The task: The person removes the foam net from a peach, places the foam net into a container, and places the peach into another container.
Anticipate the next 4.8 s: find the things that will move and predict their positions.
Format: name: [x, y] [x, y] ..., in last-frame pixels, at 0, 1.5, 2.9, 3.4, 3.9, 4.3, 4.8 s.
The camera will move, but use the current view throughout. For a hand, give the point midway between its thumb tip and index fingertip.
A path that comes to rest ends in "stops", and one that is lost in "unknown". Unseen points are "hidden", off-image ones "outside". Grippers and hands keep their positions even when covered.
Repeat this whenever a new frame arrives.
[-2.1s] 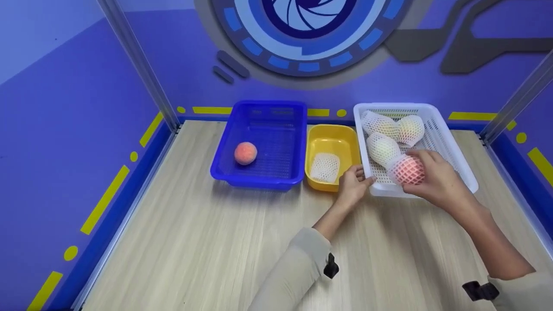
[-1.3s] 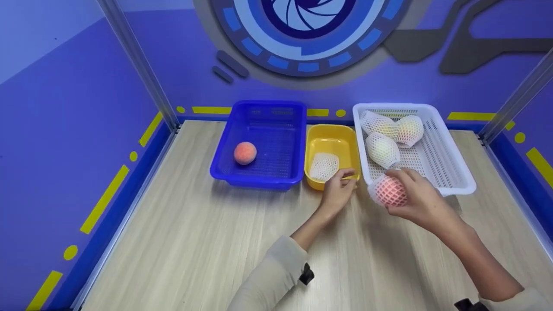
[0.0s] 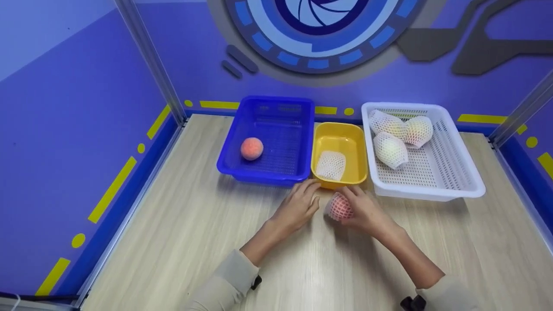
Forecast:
pink-orange peach: [340, 206] [327, 207] [322, 211] [324, 209] [322, 211] [325, 205] [331, 191]
white foam net: [338, 206] [327, 206] [321, 211] [323, 209] [321, 210] [324, 205] [331, 193]
left hand: [322, 193] [306, 199] [296, 198] [297, 199] [298, 200] [298, 200] [314, 203]
right hand: [342, 209] [343, 206] [319, 218] [322, 211] [317, 216] [321, 208] [332, 186]

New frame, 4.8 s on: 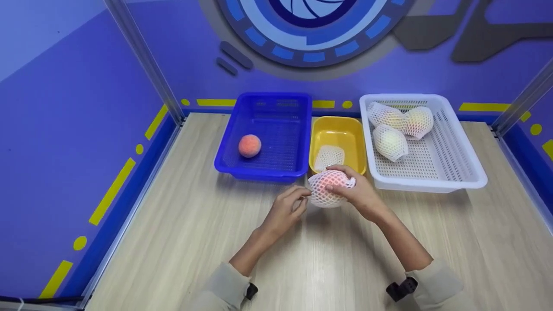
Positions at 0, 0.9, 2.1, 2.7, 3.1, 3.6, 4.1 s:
pink-orange peach: [330, 187] [329, 189] [320, 185] [302, 185] [285, 173] [272, 154] [268, 144]
white foam net: [329, 188] [332, 195] [324, 189] [328, 186] [337, 177] [343, 163] [350, 142]
left hand: [313, 199] [328, 200] [313, 194] [308, 189] [293, 177] [279, 156] [273, 145]
right hand: [330, 181] [333, 181] [337, 184] [345, 181] [356, 176] [362, 160] [359, 147]

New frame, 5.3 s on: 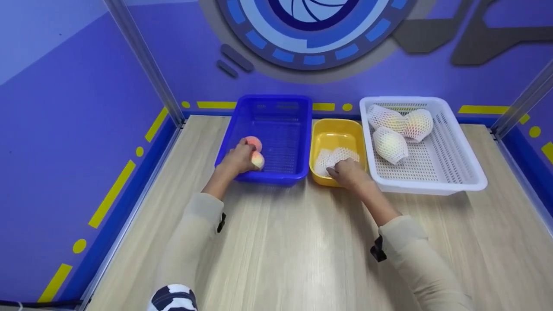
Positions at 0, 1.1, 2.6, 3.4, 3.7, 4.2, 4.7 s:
left hand: [260, 163] [254, 160] [328, 177] [358, 182] [365, 182] [371, 179] [373, 175]
right hand: [336, 176] [335, 179] [371, 164] [386, 149] [390, 145] stops

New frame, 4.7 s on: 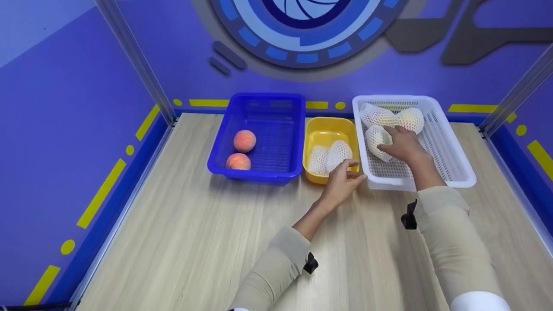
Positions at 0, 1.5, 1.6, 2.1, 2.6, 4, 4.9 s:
pale yellow-green fruit: [378, 142] [379, 144] [379, 144] [381, 151] [380, 150] [389, 139] [391, 153]
white foam net: [378, 143] [379, 145] [379, 145] [382, 154] [380, 153] [387, 138] [389, 151]
right hand: [384, 140] [379, 146] [379, 147] [381, 153] [378, 153] [389, 145] [391, 158]

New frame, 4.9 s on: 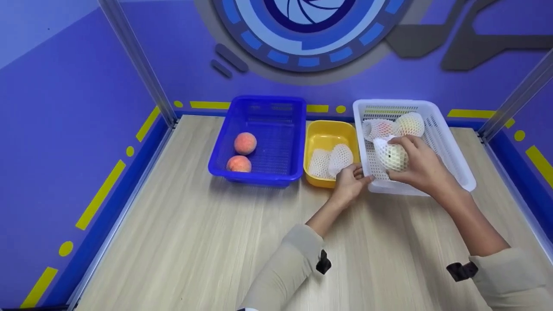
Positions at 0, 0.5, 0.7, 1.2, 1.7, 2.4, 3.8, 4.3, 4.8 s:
pale yellow-green fruit: [393, 156] [384, 164] [377, 168] [358, 177] [339, 187] [322, 194] [321, 207] [317, 208] [316, 210]
white foam net: [391, 155] [381, 163] [374, 166] [355, 175] [337, 185] [322, 192] [322, 205] [316, 208] [315, 210]
left hand: [372, 174] [365, 175] [359, 177] [333, 177] [317, 177] [305, 180] [298, 191] [287, 194] [288, 198]
right hand: [392, 162] [381, 169] [376, 172] [358, 181] [341, 191] [326, 196] [324, 205] [310, 210] [308, 218]

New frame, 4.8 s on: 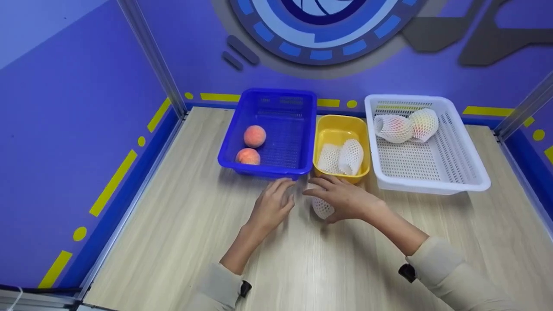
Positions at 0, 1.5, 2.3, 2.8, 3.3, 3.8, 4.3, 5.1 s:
pale yellow-green fruit: [325, 205] [327, 199] [342, 184] [337, 188] [331, 190] [329, 190] [325, 186] [303, 173]
white foam net: [324, 205] [326, 199] [338, 186] [335, 192] [336, 193] [331, 192] [330, 188] [342, 180]
left hand: [297, 192] [300, 193] [322, 193] [329, 196] [331, 195] [327, 195] [321, 191] [309, 177]
right hand: [317, 212] [323, 201] [338, 182] [333, 184] [335, 182] [333, 182] [337, 181] [350, 177]

